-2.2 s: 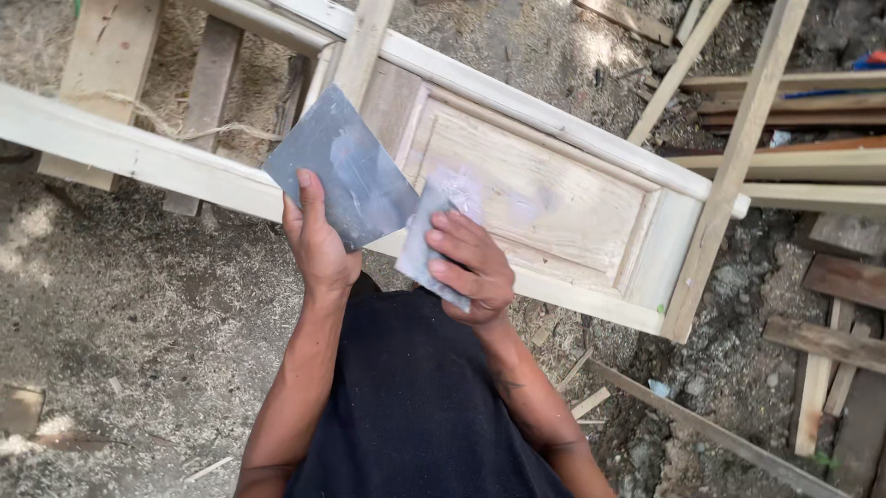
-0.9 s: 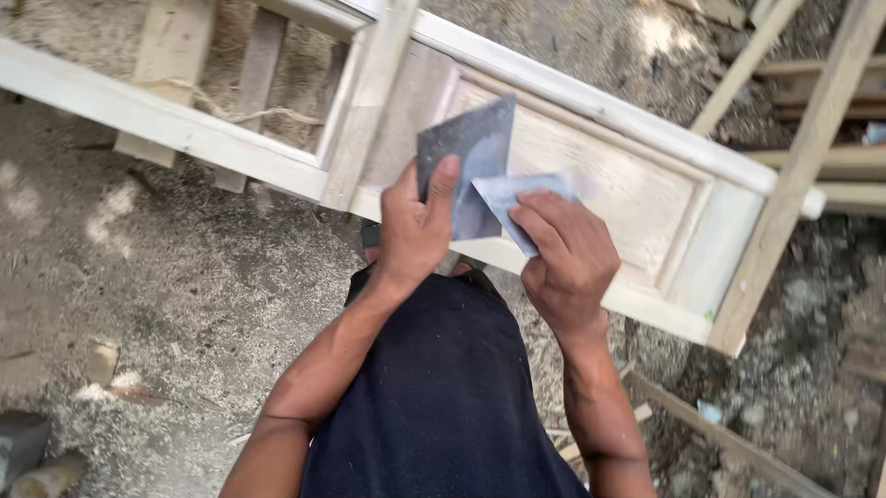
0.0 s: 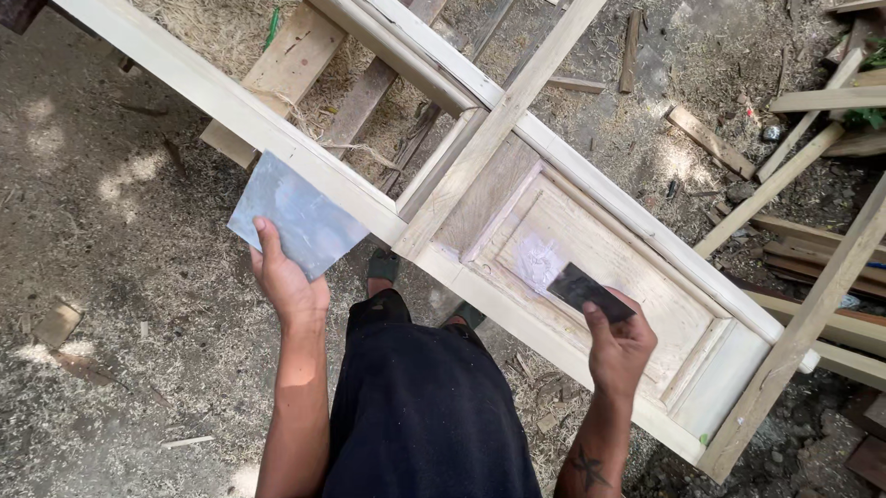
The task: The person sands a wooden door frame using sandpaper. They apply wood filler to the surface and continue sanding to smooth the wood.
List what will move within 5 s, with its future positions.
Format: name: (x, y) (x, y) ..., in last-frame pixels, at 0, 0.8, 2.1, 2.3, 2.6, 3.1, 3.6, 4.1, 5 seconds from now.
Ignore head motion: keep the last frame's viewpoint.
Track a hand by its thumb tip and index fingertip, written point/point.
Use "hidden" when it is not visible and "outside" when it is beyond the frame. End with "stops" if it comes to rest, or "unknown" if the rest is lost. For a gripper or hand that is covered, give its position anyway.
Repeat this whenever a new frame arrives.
large metal putty scraper: (296, 217) (285, 174) (261, 9) outside outside outside (279, 18) outside outside
small metal putty scraper: (588, 295) (564, 170) (497, 59) (480, 70) (462, 75) (488, 90) (472, 100) (436, 73) (491, 86)
left hand: (256, 222)/(259, 204) (251, 176)/(259, 166) outside outside outside outside outside outside outside
right hand: (591, 305)/(600, 292) (565, 188)/(579, 175) (507, 66)/(504, 65) (489, 89)/(483, 82) (440, 96)/(455, 66) (480, 88)/(502, 74) (448, 111)/(469, 94) (420, 88)/(436, 66) (487, 86)/(507, 86)

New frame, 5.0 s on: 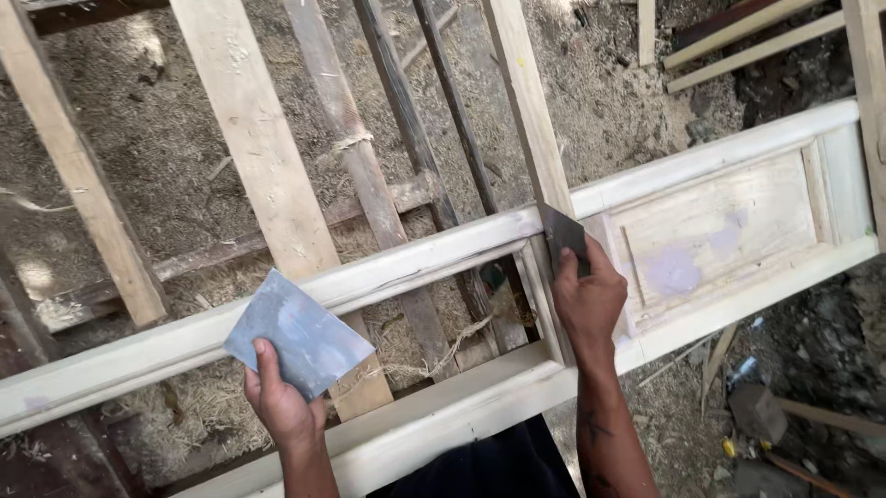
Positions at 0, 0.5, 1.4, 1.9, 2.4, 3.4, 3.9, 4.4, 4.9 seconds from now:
large metal putty scraper: (296, 335) (294, 327) (312, 303) (314, 307) (347, 293) (405, 267) (319, 266) (306, 273) (310, 284)
small metal putty scraper: (563, 238) (551, 224) (551, 267) (537, 265) (529, 292) (486, 295) (536, 224) (510, 235) (545, 205)
left hand: (257, 338)/(262, 314) (255, 336)/(259, 315) (277, 307)/(280, 289) (278, 312)/(283, 291) (315, 297)/(321, 273) (385, 281)/(397, 271) (285, 277)/(298, 257) (274, 281)/(284, 266) (276, 287)/(290, 273)
right hand: (565, 244)/(572, 224) (551, 237)/(555, 211) (552, 275)/(559, 259) (537, 273)/(542, 252) (534, 305)/(539, 290) (512, 310)/(483, 297) (545, 236)/(541, 221) (509, 264)/(502, 235) (558, 210)/(557, 208)

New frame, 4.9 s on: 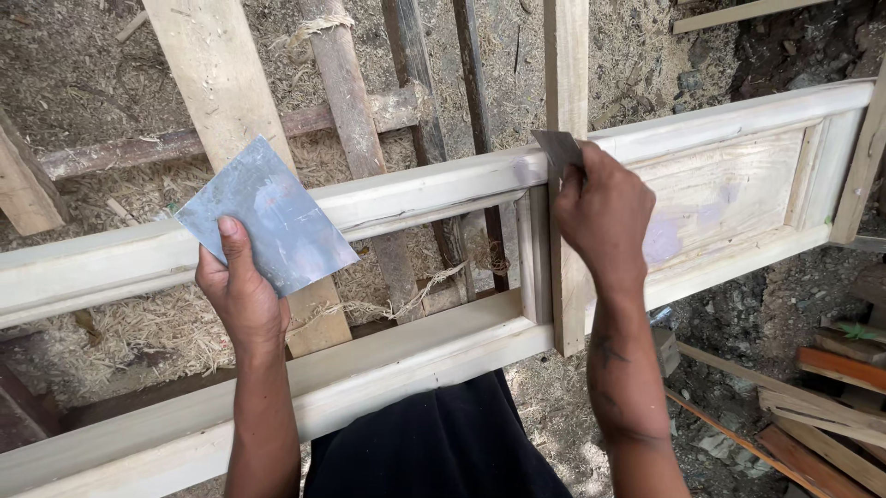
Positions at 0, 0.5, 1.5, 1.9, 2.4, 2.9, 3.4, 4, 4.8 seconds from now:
large metal putty scraper: (266, 219) (253, 231) (336, 249) (272, 272) (293, 310) (405, 344) (668, 407) (806, 382) outside
small metal putty scraper: (559, 158) (540, 149) (465, 305) (491, 143) (444, 256) (518, 353) (686, 470) (855, 425) outside
left hand: (221, 220)/(239, 200) (210, 237)/(228, 216) (298, 274)/(330, 251) (224, 294)/(236, 259) (249, 334)/(251, 286) (362, 383)/(366, 326) (653, 452)/(640, 401) (793, 402)/(787, 380) outside
right hand: (573, 167)/(571, 163) (564, 153)/(555, 149) (499, 294)/(463, 298) (486, 169)/(489, 137) (460, 271)/(441, 247) (529, 362)/(522, 357) (676, 484)/(700, 483) (827, 435)/(869, 432) outside

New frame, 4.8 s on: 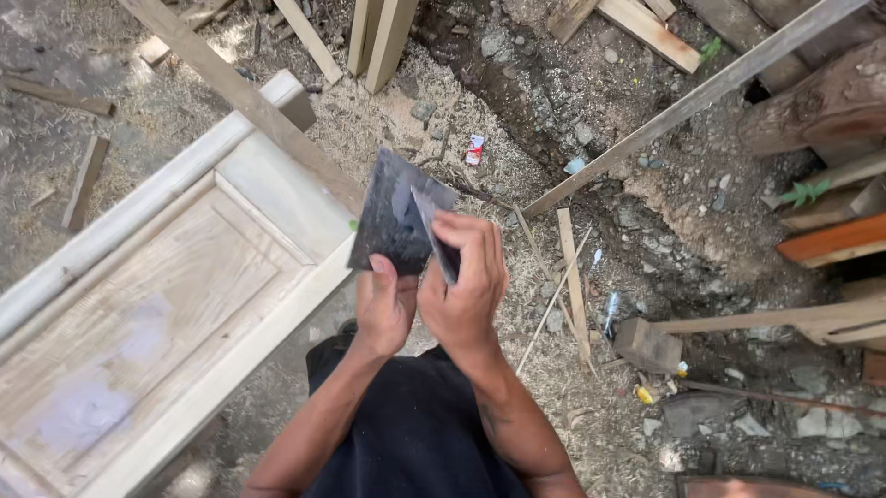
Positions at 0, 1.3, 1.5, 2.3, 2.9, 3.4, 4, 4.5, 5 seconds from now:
large metal putty scraper: (395, 214) outside outside outside outside outside outside outside outside
small metal putty scraper: (436, 235) outside outside outside outside outside outside outside outside
left hand: (372, 260)/(411, 224) outside outside outside outside outside outside outside outside
right hand: (438, 247)/(439, 227) outside outside outside outside outside outside outside outside

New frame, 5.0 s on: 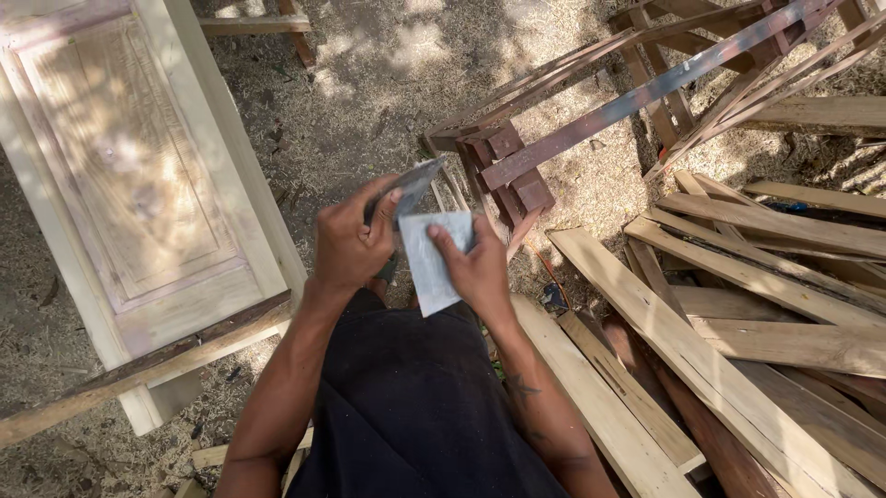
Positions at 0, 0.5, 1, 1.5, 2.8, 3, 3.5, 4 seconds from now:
large metal putty scraper: (406, 187) (393, 193) (419, 218) (411, 216) (388, 178) (400, 189) (380, 252) (389, 182)
small metal putty scraper: (438, 260) (549, 184) (494, 179) (466, 212) (472, 227) (501, 219) (541, 166) (526, 209)
left hand: (400, 193)/(397, 173) (387, 180)/(381, 181) (415, 209)/(413, 197) (417, 214)/(420, 196) (408, 221)/(427, 210) (411, 222)/(433, 217) (378, 264)/(366, 243) (359, 166)/(366, 168)
right hand: (435, 233)/(448, 233) (559, 217)/(540, 207) (510, 203)/(537, 166) (472, 204)/(493, 169) (503, 260)/(489, 226) (518, 235)/(508, 205) (549, 162)/(548, 166) (538, 207)/(535, 200)

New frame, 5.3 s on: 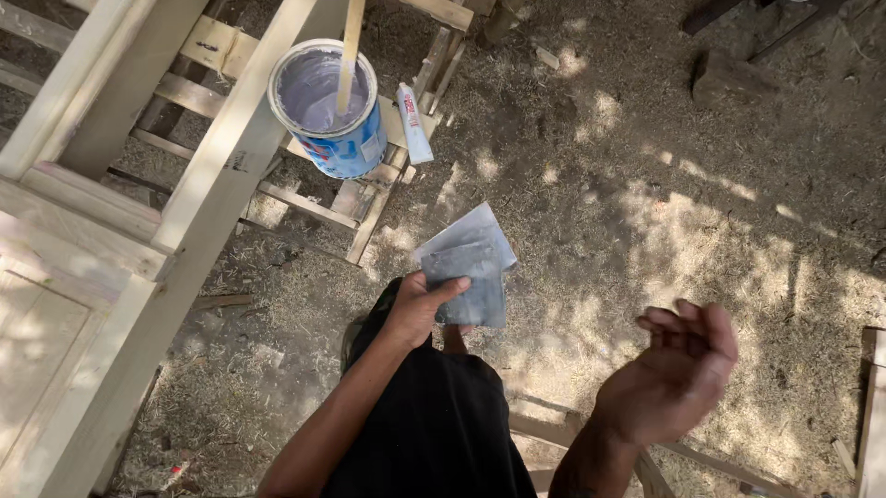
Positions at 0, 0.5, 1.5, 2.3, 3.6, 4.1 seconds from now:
large metal putty scraper: (468, 235) (509, 87) (363, 152) (258, 189) (266, 154) (259, 166)
small metal putty scraper: (465, 284) (510, 139) (426, 134) (308, 159) (293, 120) (294, 127)
wooden stirring stick: (350, 53) (350, 53) (353, 59) (355, 5) outside outside
left hand: (462, 283)/(464, 274) (505, 128)/(504, 121) (422, 139)/(405, 159) (298, 188)/(295, 179) (277, 149)/(283, 127) (288, 166)/(283, 147)
right hand: (706, 353)/(701, 311) (743, 3)/outside (342, 25)/(329, 35) outside outside outside

